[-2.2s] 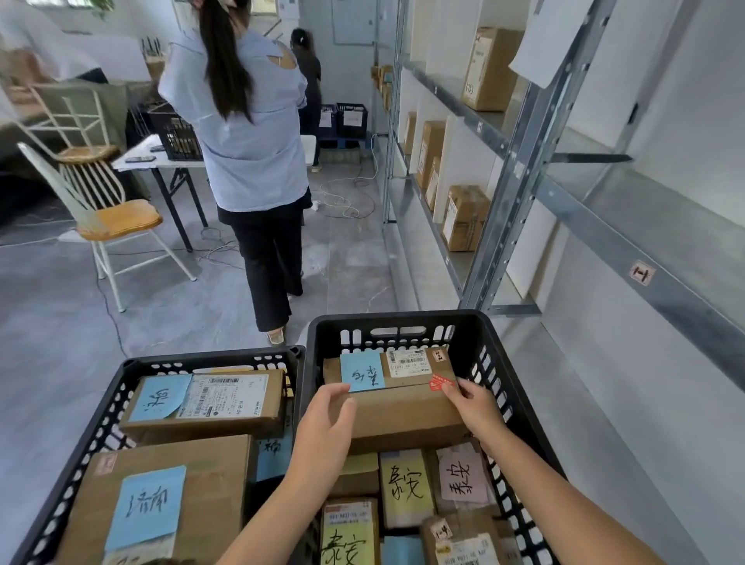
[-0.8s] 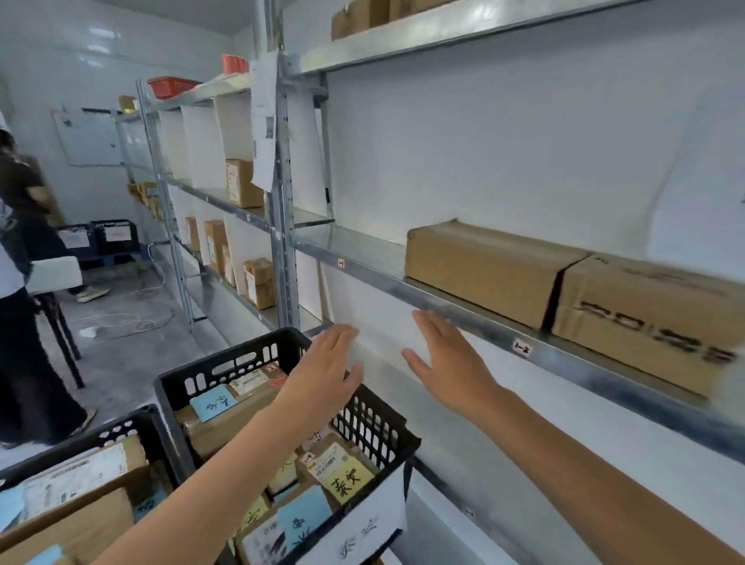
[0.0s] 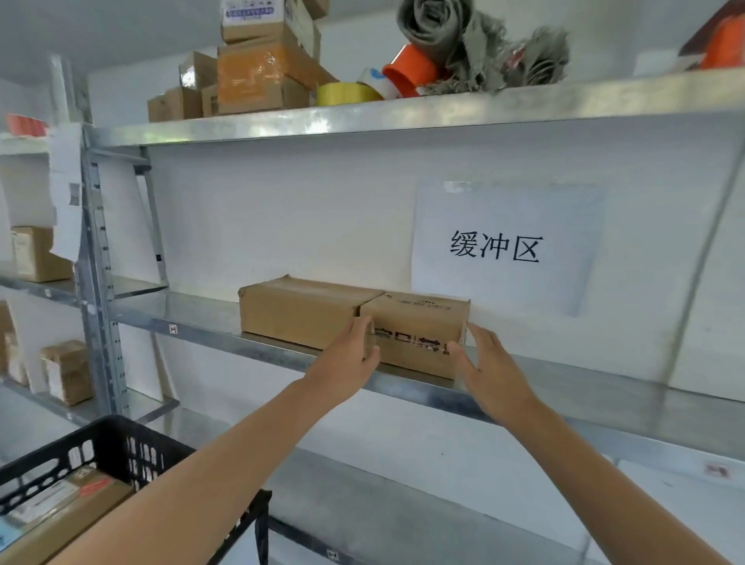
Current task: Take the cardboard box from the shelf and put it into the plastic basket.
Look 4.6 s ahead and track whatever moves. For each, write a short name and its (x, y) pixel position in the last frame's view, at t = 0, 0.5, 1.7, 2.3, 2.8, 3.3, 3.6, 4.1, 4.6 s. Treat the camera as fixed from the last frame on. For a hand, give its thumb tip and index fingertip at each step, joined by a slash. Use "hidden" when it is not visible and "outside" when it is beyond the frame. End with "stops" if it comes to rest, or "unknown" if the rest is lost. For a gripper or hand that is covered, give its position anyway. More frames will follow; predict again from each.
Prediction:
small printed cardboard box with yellow note: (416, 333) (431, 345) (371, 412) (339, 443) (334, 471) (305, 481) (265, 478) (183, 458) (96, 518)
left hand: (375, 342)/(372, 322) (381, 312)/(376, 332) (297, 422)/(305, 412) (269, 480)/(280, 458) (245, 481)/(261, 488) (248, 489)/(236, 486) (208, 487)/(195, 491) (23, 540)/(46, 517) outside
right hand: (451, 343)/(462, 325) (482, 319)/(489, 345) (412, 418)/(422, 419) (406, 431)/(388, 434) (383, 449)/(391, 469) (342, 459)/(333, 483) (295, 449)/(286, 466) (199, 423)/(204, 445) (109, 472)/(127, 505)

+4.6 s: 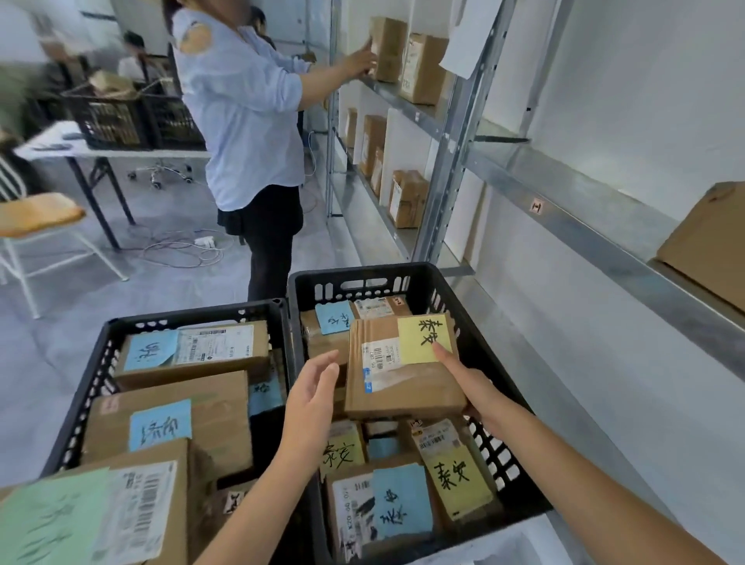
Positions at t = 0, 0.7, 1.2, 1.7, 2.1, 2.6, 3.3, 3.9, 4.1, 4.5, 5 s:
small printed cardboard box with yellow note: (404, 366) (371, 382) (378, 383) (371, 379) (378, 362) (365, 387) (371, 392) (362, 388) (365, 393) (369, 390) (377, 405)
left hand: (333, 365)/(344, 352) (313, 348)/(316, 332) (315, 345)/(318, 330) (331, 340)/(332, 327) (325, 339)/(331, 326) (335, 343)/(334, 331) (401, 422)/(385, 356) (380, 425)/(384, 357) (374, 434)/(393, 373) (393, 399)/(385, 370) (430, 340)/(416, 308)
right hand: (432, 347)/(426, 371) (374, 348)/(360, 332) (399, 351)/(393, 353) (399, 357)/(393, 371) (417, 351)/(400, 366) (397, 363)/(393, 385) (429, 414)/(411, 409) (422, 419)/(420, 398) (422, 441)/(411, 409) (432, 402)/(403, 366) (457, 344)/(456, 319)

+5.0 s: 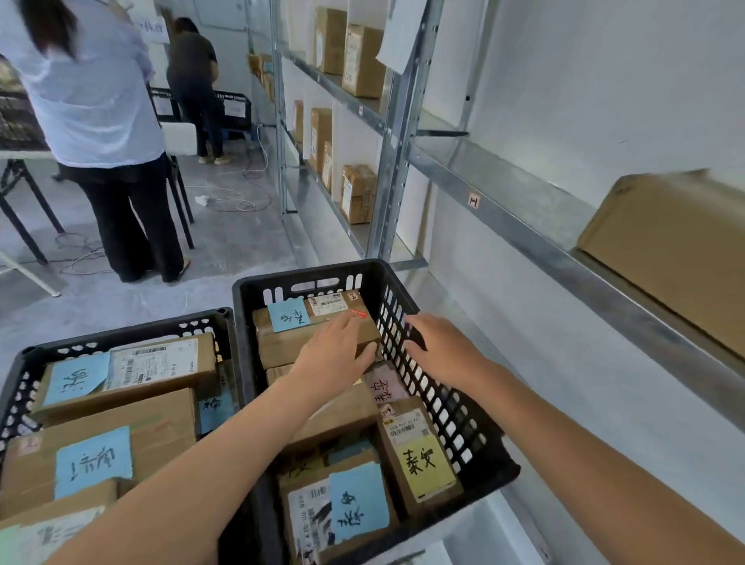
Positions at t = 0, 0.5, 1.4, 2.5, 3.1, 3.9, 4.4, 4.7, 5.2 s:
long cardboard box with blue note and 7786 label: (675, 256) (675, 256) (629, 255) (439, 284) (417, 330) (421, 346) (388, 321) (361, 323) (323, 327)
left hand: (377, 341)/(362, 309) (531, 277)/(513, 231) (724, 208)/(615, 197) (360, 365)/(364, 340) (292, 383)/(326, 378) (313, 400)/(321, 389) (261, 375)/(272, 360) (269, 357)/(268, 339) (280, 336)/(271, 317)
right hand: (404, 341)/(402, 317) (560, 277)/(571, 246) outside (606, 435)/(651, 393) (652, 430)/(646, 478) (568, 417)/(565, 388) (448, 302)/(445, 284) (402, 289)/(398, 288) (369, 273)/(367, 275)

